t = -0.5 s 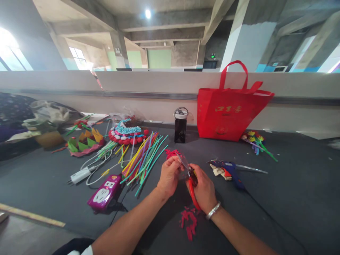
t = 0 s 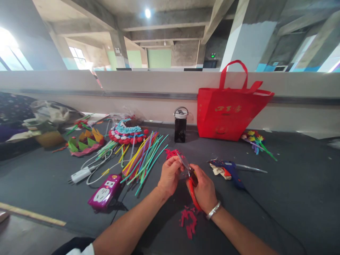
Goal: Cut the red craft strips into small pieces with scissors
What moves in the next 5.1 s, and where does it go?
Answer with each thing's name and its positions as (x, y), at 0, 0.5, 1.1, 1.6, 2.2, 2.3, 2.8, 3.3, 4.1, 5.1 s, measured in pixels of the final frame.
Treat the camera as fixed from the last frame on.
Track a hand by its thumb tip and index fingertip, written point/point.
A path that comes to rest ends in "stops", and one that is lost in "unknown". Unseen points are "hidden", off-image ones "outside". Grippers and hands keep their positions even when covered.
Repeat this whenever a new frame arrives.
red and yellow handled scissors: (190, 175) (190, 175) (190, 175) (190, 175) (190, 175) (190, 175) (190, 174) (200, 170) (199, 169) (205, 167)
small red craft strip: (181, 163) (182, 163) (182, 163) (182, 162) (182, 163) (182, 163) (182, 163) (185, 162) (184, 162) (193, 172)
left hand: (183, 160)/(182, 164) (183, 160)/(182, 164) (183, 161)/(182, 164) (183, 160)/(182, 163) (182, 160)/(181, 164) (182, 160)/(181, 164) (182, 160)/(182, 164) (186, 164)/(184, 166) (184, 162)/(182, 166) (193, 173)/(192, 175)
right hand: (191, 179)/(188, 166) (191, 178)/(188, 167) (191, 178)/(188, 167) (191, 178)/(187, 168) (191, 178)/(188, 166) (191, 178)/(188, 167) (192, 178)/(188, 167) (193, 169)/(195, 163) (197, 170)/(196, 161) (196, 168)/(198, 162)

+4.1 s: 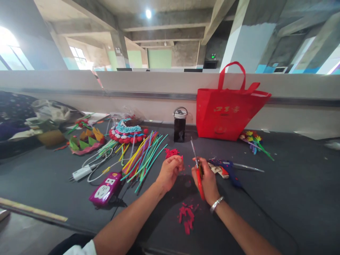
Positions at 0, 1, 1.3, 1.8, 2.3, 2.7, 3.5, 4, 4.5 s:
red and yellow handled scissors: (198, 167) (203, 165) (205, 164) (203, 165) (204, 165) (205, 165) (204, 166) (206, 164) (201, 167)
small red craft strip: (182, 161) (191, 170) (190, 168) (191, 170) (168, 152) hidden hidden hidden hidden
small red craft strip: hidden hidden hidden hidden hidden hidden (195, 212) (189, 166) (189, 167)
left hand: (182, 161)/(181, 164) (192, 171)/(190, 173) (188, 169)/(188, 171) (192, 169)/(190, 171) (169, 153)/(170, 153) (180, 161)/(181, 162) (190, 218)/(194, 215) (190, 168)/(187, 164) (190, 172)/(187, 164)

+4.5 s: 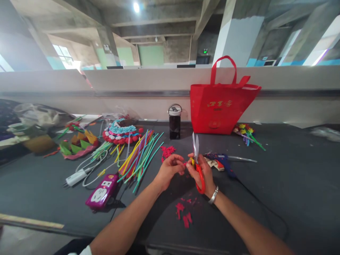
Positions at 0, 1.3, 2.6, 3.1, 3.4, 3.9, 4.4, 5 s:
red and yellow handled scissors: (197, 162) (199, 161) (185, 171) (185, 170) (185, 170) (185, 170) (185, 170) (192, 165)
small red craft strip: (185, 164) (187, 168) (177, 160) (177, 160) (177, 159) (178, 160) (178, 160) (176, 157)
left hand: (186, 168)/(183, 161) (188, 169)/(186, 171) (178, 157)/(177, 159) (178, 158)/(178, 160) (178, 158)/(177, 159) (179, 158)/(177, 159) (179, 158)/(178, 160) (178, 159)/(176, 162)
right hand: (188, 165)/(189, 157) (191, 163)/(193, 156) (185, 173)/(182, 162) (186, 172)/(183, 161) (185, 173)/(183, 161) (185, 173)/(183, 162) (185, 172)/(183, 161) (189, 166)/(188, 159)

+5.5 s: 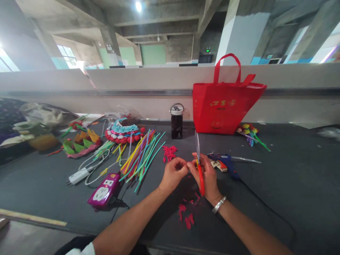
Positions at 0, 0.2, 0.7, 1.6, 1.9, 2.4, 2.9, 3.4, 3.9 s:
red and yellow handled scissors: (199, 164) (200, 163) (203, 162) (186, 170) stops
small red craft strip: (187, 164) (189, 166) (191, 170) (176, 158) (178, 158) (178, 159) (179, 159) (180, 160) (181, 161)
left hand: (190, 167)/(187, 168) (190, 168)/(189, 170) (191, 168)/(191, 171) (179, 157)/(179, 160) (181, 157)/(180, 160) (180, 157)/(179, 159) (180, 158)/(180, 160) (182, 159)/(181, 161) (183, 160)/(182, 162)
right hand: (190, 164)/(194, 155) (192, 163)/(194, 155) (193, 164)/(195, 156) (187, 173)/(184, 160) stops

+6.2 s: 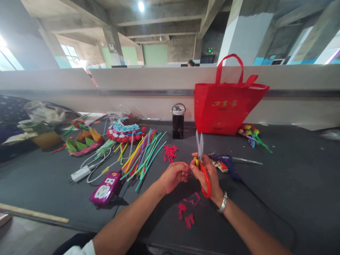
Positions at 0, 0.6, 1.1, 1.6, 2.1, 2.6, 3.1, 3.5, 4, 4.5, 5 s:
red and yellow handled scissors: (200, 164) (201, 163) (200, 164) (188, 169) (188, 170) (187, 170) (188, 171) (189, 170) (189, 170) (190, 170) (198, 164)
small red craft strip: (190, 168) (191, 167) (184, 159) (177, 156) (179, 157) (180, 158) (180, 158) (182, 159) (182, 160) (185, 161) (181, 155)
left hand: (189, 170)/(189, 172) (190, 170)/(191, 172) (185, 162)/(184, 163) (180, 160)/(178, 161) (181, 159)/(180, 161) (181, 159)/(180, 160) (181, 160)/(180, 161) (182, 160)/(181, 160) (183, 161)/(182, 161) (184, 162)/(183, 162) (182, 158)/(181, 160)
right hand: (193, 166)/(194, 157) (194, 166)/(195, 156) (194, 164)/(195, 156) (190, 172)/(187, 161) (190, 173)/(186, 162) (189, 173)/(185, 164) (189, 174)/(185, 163) (189, 173)/(185, 163) (189, 173)/(186, 162) (189, 174)/(185, 163) (194, 165)/(192, 159)

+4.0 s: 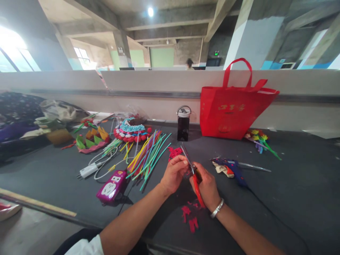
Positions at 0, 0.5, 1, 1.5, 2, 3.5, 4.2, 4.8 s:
red and yellow handled scissors: (193, 172) (195, 172) (203, 167) (202, 167) (206, 166) (191, 172) stops
small red craft strip: (188, 161) (190, 163) (186, 157) (189, 161) (194, 168) (182, 158) stops
left hand: (188, 163)/(187, 163) (190, 164)/(188, 164) (187, 159)/(186, 161) (189, 164)/(188, 166) (193, 169)/(193, 170) (184, 157)/(183, 158) stops
right hand: (194, 175)/(190, 164) (194, 176)/(190, 165) (199, 168)/(197, 161) (195, 167)/(197, 160) (199, 167)/(200, 158) (194, 174)/(191, 163) stops

